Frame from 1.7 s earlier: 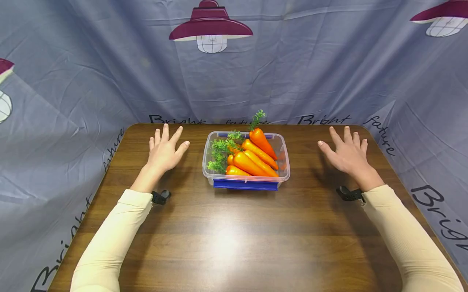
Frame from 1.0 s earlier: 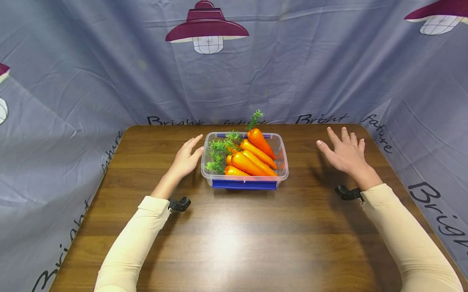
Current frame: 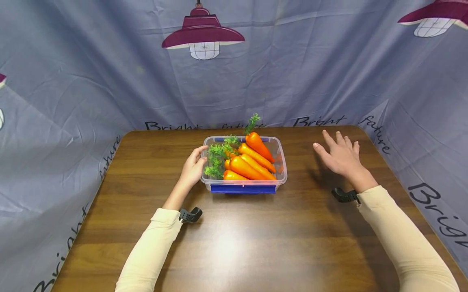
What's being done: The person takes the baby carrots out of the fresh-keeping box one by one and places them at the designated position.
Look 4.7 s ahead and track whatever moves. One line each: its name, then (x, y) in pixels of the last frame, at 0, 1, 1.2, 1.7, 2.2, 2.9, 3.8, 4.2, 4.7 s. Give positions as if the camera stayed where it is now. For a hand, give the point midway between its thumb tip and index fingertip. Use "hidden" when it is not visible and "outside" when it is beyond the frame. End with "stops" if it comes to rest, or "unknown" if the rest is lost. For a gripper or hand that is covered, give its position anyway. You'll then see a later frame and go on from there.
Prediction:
orange carrot with green top: (259, 146) (259, 146) (259, 146) (259, 146) (255, 144) (253, 150) (254, 145) (270, 140) (297, 149)
right hand: (325, 136) (317, 136) (306, 135) (272, 134) (259, 135) (252, 145) (256, 136) (276, 126) (303, 136)

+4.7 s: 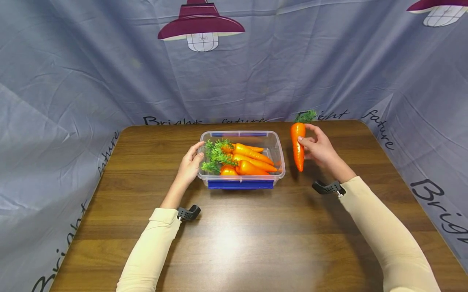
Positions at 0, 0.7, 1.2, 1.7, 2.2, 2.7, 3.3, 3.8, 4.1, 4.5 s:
orange carrot with green top: (298, 145) (296, 157) (287, 160) (280, 162) stops
right hand: (305, 132) (302, 144) (292, 147) (290, 152) (290, 152) (292, 153) (293, 151) (297, 141) (288, 134) (262, 136)

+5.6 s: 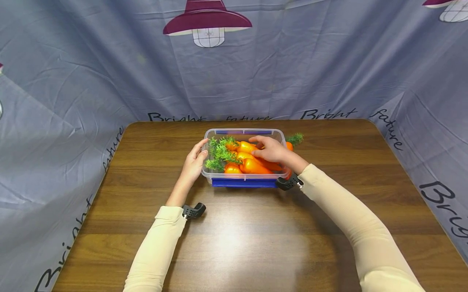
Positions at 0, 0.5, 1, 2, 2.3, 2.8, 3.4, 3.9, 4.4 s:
orange carrot with green top: (255, 150) (255, 151) (254, 150) (272, 138) (284, 139) (301, 145) (304, 158) (299, 159) (297, 160)
right hand: (255, 147) (255, 148) (253, 147) (279, 125) (291, 126) (309, 134) (313, 147) (307, 149) (305, 150)

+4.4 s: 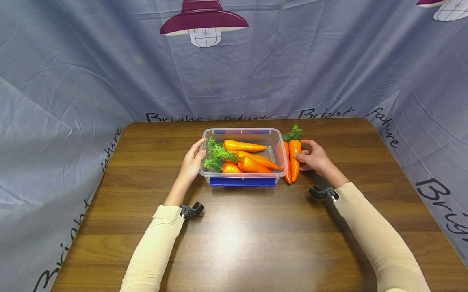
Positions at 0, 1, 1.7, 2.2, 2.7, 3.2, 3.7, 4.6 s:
orange carrot with green top: (256, 159) (256, 159) (256, 159) (256, 159) (256, 159) (256, 159) (254, 158) (254, 147)
right hand: (303, 149) (307, 150) (309, 148) (297, 135) (266, 140) (254, 153) (252, 155) (256, 135)

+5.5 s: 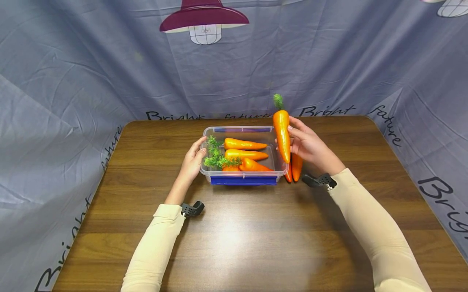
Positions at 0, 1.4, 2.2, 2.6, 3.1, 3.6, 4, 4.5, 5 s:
orange carrot with green top: (283, 134) (313, 160) stops
right hand: (290, 122) (321, 149) (320, 150) (322, 150) (322, 151) (326, 148) (319, 134) (280, 138) (255, 162)

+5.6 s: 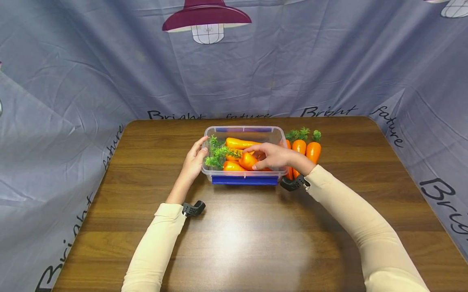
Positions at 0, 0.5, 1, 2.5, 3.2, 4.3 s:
orange carrot with green top: (255, 164) (260, 149) (284, 139) (327, 161) stops
right hand: (252, 160) (260, 137) (289, 121) (335, 149) (337, 147) (298, 129)

